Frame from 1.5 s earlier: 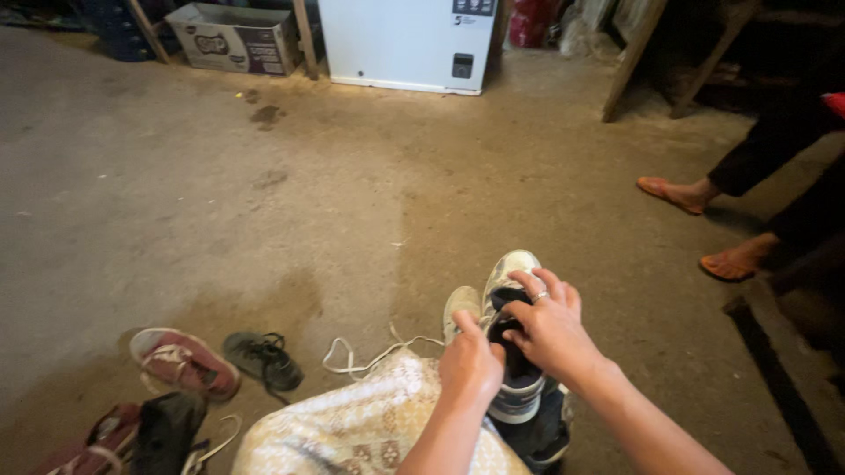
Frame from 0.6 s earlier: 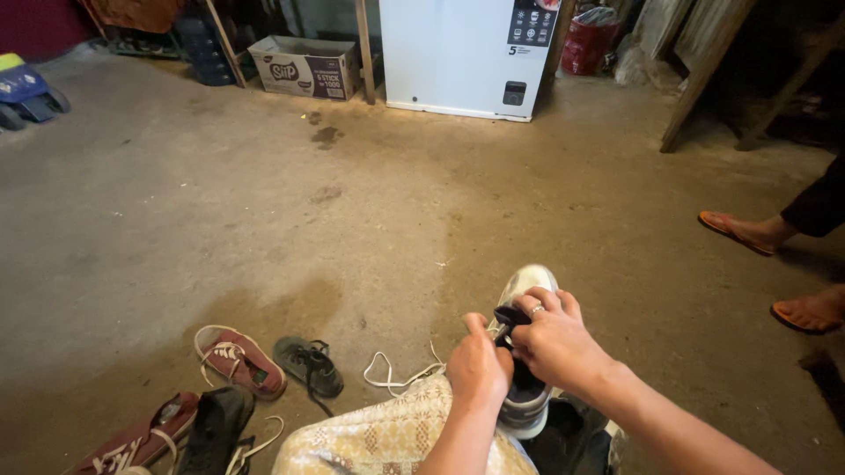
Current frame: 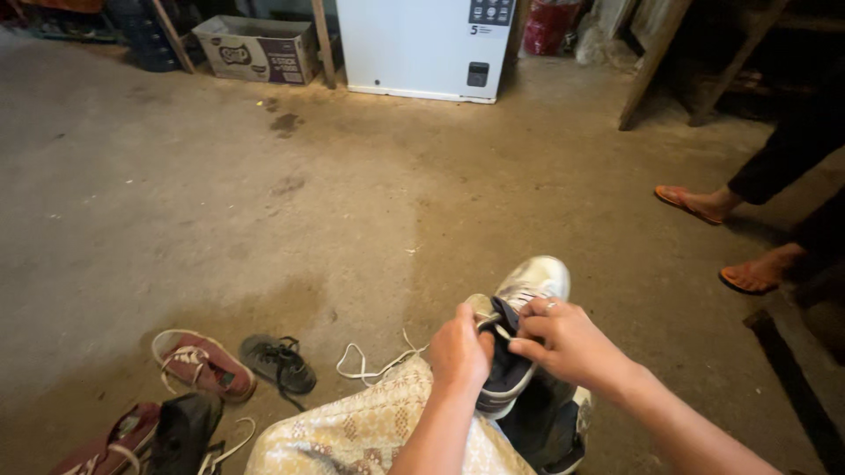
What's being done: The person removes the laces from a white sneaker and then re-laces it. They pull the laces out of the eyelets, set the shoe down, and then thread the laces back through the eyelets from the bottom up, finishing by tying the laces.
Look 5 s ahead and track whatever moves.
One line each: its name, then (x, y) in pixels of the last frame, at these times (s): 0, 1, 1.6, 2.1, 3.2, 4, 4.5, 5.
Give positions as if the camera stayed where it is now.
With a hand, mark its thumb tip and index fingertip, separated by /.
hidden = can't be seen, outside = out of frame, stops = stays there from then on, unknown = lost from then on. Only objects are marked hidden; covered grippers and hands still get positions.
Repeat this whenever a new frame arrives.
white and grey high-top sneaker: (518, 330) (512, 349) (513, 354) (512, 341) (519, 323) (519, 328) (524, 343) (528, 346)
white shoelace: (523, 296) hidden (523, 307) (523, 334) (527, 312) (532, 316) (542, 341) (550, 338)
left hand: (479, 332)/(471, 323) (491, 334)/(470, 318) (485, 331)/(466, 317) (483, 328)/(470, 319) (486, 327)/(477, 315) (487, 328)/(478, 315) (514, 345)/(505, 318) (533, 364)/(544, 329)
right hand: (513, 353)/(526, 346) (502, 342)/(502, 331) (523, 369)/(522, 363) (556, 359)/(548, 326) (556, 317)/(542, 315) (552, 349)/(574, 318) (550, 381)/(543, 331) (561, 363)/(553, 318)

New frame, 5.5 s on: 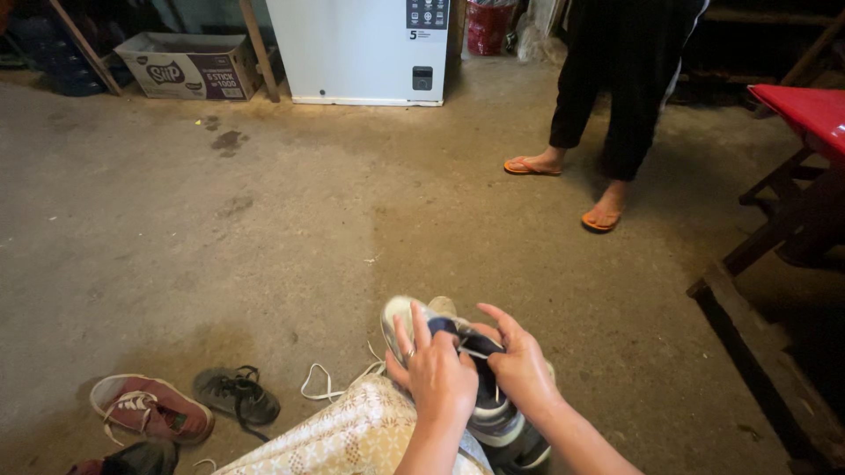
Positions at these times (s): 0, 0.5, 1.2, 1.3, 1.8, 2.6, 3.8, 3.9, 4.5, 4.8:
white and grey high-top sneaker: (458, 359) (438, 366) (455, 376) (458, 378) (449, 368) (455, 347) (447, 364) (443, 367) (446, 365) (442, 353)
white shoelace: (469, 351) (449, 361) (467, 358) (467, 353) (440, 347) (445, 338) (441, 338) (442, 342) (446, 363) (432, 330)
left hand: (463, 357)/(458, 349) (444, 366)/(442, 358) (472, 377)/(462, 374) (474, 360)/(465, 368) (494, 400)/(484, 408) (470, 345)/(470, 351) (454, 393)/(448, 361) (453, 384)/(446, 360) (415, 364)/(429, 372) (433, 344)/(431, 320)
right hand: (491, 363)/(478, 307) (481, 374)/(455, 321) (488, 337)/(479, 324) (483, 344)/(476, 332) (493, 326)/(487, 315) (496, 325)/(491, 312) (472, 348)/(463, 335) (474, 350)/(462, 337) (482, 339)/(473, 324) (487, 335)/(481, 320)

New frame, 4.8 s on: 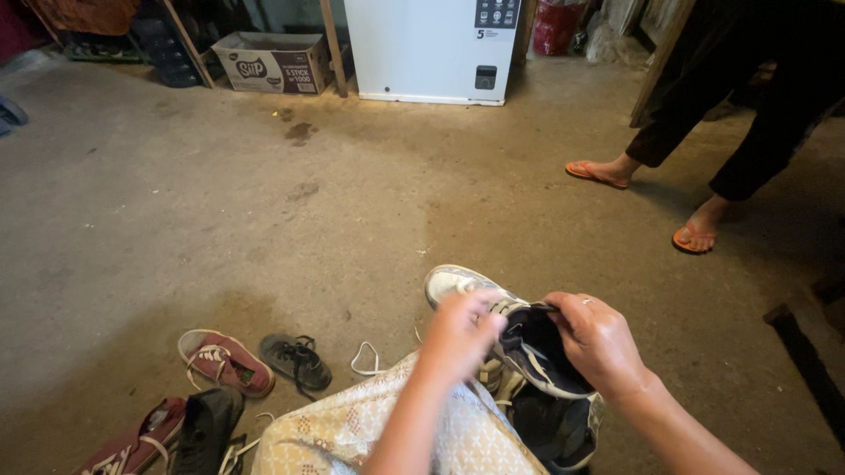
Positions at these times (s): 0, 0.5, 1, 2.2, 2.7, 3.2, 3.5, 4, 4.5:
white and grey high-top sneaker: (507, 330) (505, 327) (502, 327) (525, 310) (490, 324) (490, 330) (483, 339) (480, 349) (481, 317)
white shoelace: (499, 307) (494, 307) (509, 304) (511, 288) (475, 309) (497, 306) (480, 333) (456, 325) (473, 306)
left hand: (500, 320)/(498, 297) (497, 322)/(498, 323) (507, 305)/(501, 300) (527, 335)/(514, 332) (557, 369)/(535, 348) (502, 314)/(494, 299) (482, 338)/(480, 332) (484, 361)/(479, 353) (513, 338)/(458, 298)
right hand: (554, 318)/(550, 302) (557, 312)/(555, 299) (553, 314)/(548, 298) (562, 296)/(562, 284) (537, 306)/(536, 293) (536, 312)/(535, 297) (523, 368)/(518, 352) (534, 393)/(525, 357) (544, 324)/(535, 307)

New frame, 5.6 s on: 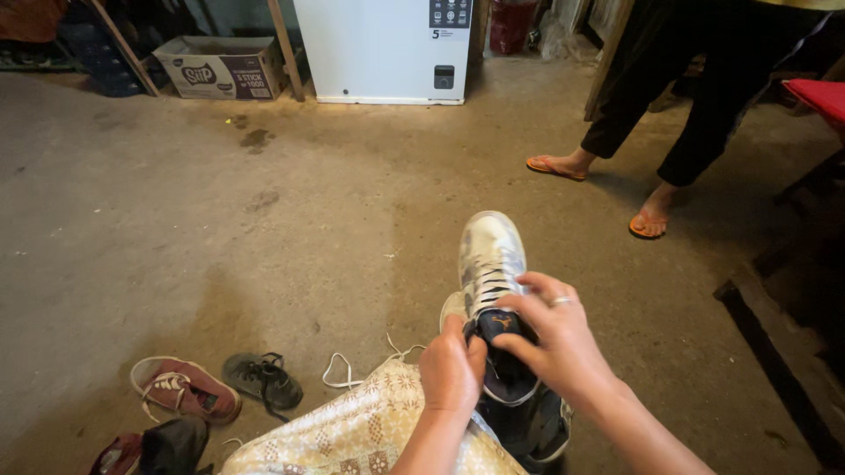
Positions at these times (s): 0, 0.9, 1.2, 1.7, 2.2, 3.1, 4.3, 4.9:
white and grey high-top sneaker: (496, 303) (504, 334) (507, 328) (505, 324) (506, 342) (531, 339) (541, 345) (542, 344)
white shoelace: (491, 280) (488, 305) (495, 302) (493, 305) (494, 315) (533, 318) (534, 348) (539, 348)
left hand: (475, 338)/(464, 329) (478, 337)/(461, 310) (475, 335)/(458, 308) (473, 336)/(458, 307) (478, 350)/(456, 318) (480, 364)/(469, 351) (489, 372)/(480, 356) (494, 372)/(487, 359)
right hand: (503, 343)/(506, 308) (507, 330)/(494, 322) (513, 334)/(498, 324) (494, 346)/(491, 328) (498, 336)/(503, 338) (526, 383)/(550, 368) (528, 350)/(528, 341) (524, 326)/(525, 328)

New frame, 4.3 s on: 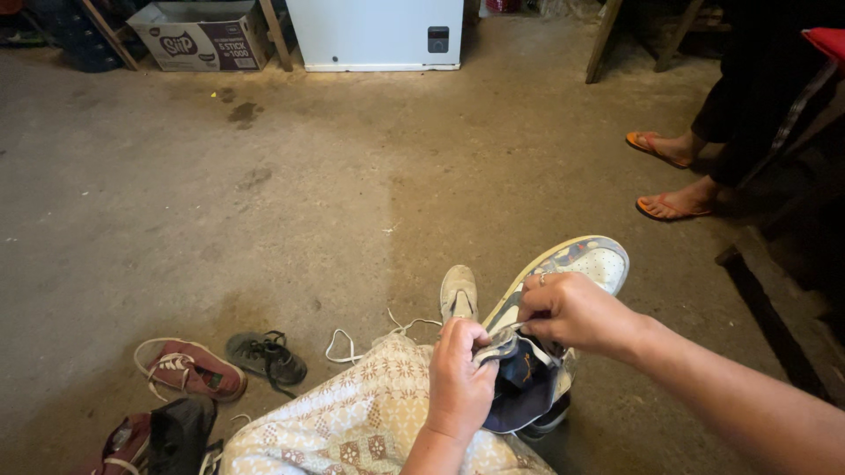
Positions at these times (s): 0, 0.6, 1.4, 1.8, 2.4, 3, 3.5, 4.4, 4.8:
white and grey high-top sneaker: (541, 327) (543, 327) (528, 320) (497, 306) (489, 319) (495, 322) (478, 316) (445, 324) (440, 329)
white shoelace: (535, 330) (539, 330) (521, 307) (493, 284) (480, 287) (488, 296) (475, 294) (435, 312) (430, 325)
left hand: (488, 356)/(479, 341) (494, 356)/(486, 344) (483, 338)/(466, 332) (471, 320)/(450, 321) (462, 312)/(453, 323) (463, 313)/(455, 324) (465, 331)/(451, 339) (473, 361)/(470, 355) (459, 372)/(456, 376)
right hand: (528, 332)/(528, 323) (524, 308)/(525, 309) (518, 287)/(524, 271) (509, 359)/(511, 301) (507, 337)/(498, 312) (500, 326)/(500, 319) (514, 369)/(537, 309) (515, 379)/(506, 336) (516, 394)/(503, 344)

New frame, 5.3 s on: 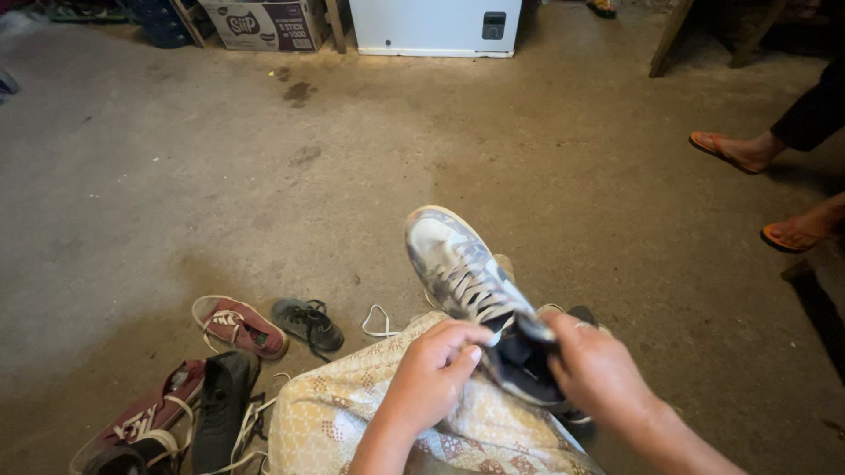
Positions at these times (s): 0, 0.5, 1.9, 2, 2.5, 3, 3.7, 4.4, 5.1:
white and grey high-top sneaker: (485, 301) (504, 278) (493, 309) (488, 311) (488, 318) (489, 312) (488, 308) (495, 313) (495, 314)
white shoelace: (478, 296) (507, 267) (483, 302) (480, 311) (477, 318) (483, 307) (471, 290) (487, 302) (485, 304)
left hand: (476, 351)/(488, 343) (506, 302)/(491, 295) (485, 322)/(476, 351) (466, 329)/(460, 363) (466, 343)/(467, 363) (477, 323)/(474, 345) (494, 334)/(481, 321) (485, 335)/(483, 335) (496, 331)/(493, 340)
right hand: (554, 355)/(541, 314) (585, 315)/(581, 283) (582, 342)/(571, 306) (578, 350)/(570, 322) (574, 382)/(570, 338) (568, 360)/(564, 328) (564, 356)/(557, 324) (575, 365)/(565, 329) (556, 403)/(557, 341)

